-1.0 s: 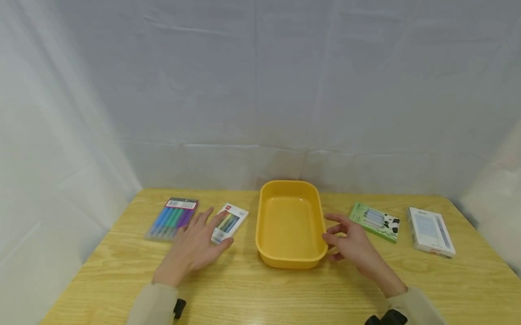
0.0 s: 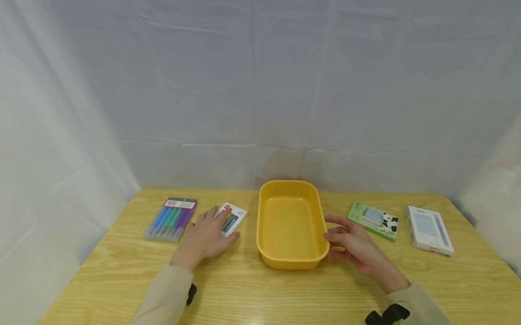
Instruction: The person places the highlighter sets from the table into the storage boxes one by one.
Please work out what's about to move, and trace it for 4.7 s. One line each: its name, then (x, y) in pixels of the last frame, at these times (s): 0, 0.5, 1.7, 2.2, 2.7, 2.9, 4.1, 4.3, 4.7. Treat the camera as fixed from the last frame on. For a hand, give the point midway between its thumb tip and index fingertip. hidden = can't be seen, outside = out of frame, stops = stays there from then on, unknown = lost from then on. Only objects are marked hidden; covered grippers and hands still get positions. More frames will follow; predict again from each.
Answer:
white box of multicolored highlighters: (227, 223) (227, 223) (228, 223) (228, 220) (231, 217) (232, 216) (240, 211) (246, 209) (258, 209)
left hand: (228, 218) (229, 218) (230, 219) (229, 217) (233, 215) (233, 215) (241, 211) (247, 211) (257, 212)

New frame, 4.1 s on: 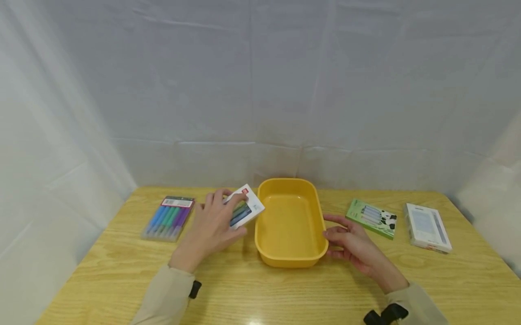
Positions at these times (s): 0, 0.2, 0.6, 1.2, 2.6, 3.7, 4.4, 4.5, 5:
white box of multicolored highlighters: (239, 210) (245, 209) (256, 209) (268, 211) (285, 219) (291, 233) stops
left hand: (240, 210) (245, 211) (256, 211) (268, 213) (285, 222) (291, 236) (291, 240) (291, 239) (290, 219)

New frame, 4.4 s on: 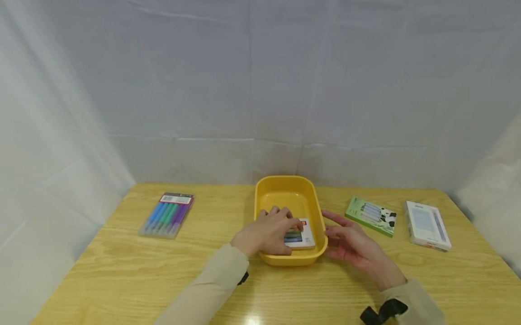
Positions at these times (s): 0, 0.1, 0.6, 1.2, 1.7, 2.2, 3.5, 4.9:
left hand: (291, 237) (291, 236) (289, 216) (257, 200) (236, 195) (218, 197) (188, 204) (181, 205)

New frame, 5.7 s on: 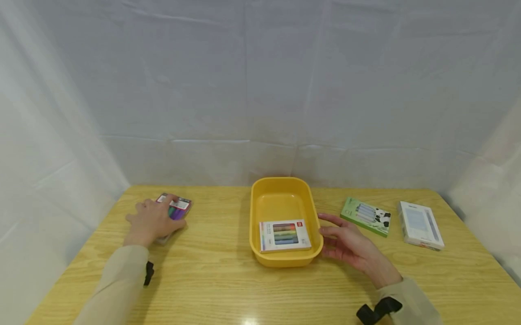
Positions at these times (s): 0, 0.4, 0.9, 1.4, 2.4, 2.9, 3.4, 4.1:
clear pack of blue, green and purple highlighters: (166, 216) (167, 213) (172, 204) (180, 198) (201, 196) (212, 194) (224, 192) (245, 190)
left hand: (178, 208) (180, 207) (184, 199) (190, 197) (210, 196) (221, 196) (233, 195) (253, 196)

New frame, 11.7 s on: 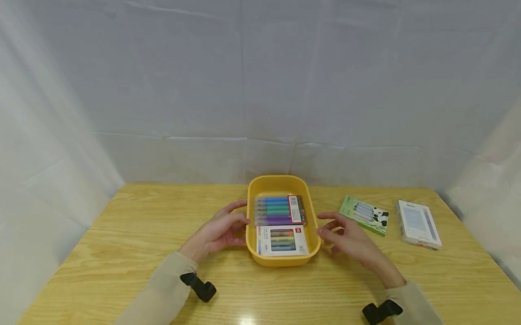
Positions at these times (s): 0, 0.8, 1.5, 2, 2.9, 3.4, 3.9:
right hand: (308, 220) (316, 219) (334, 215) (341, 210) (343, 213) (343, 209) (340, 208)

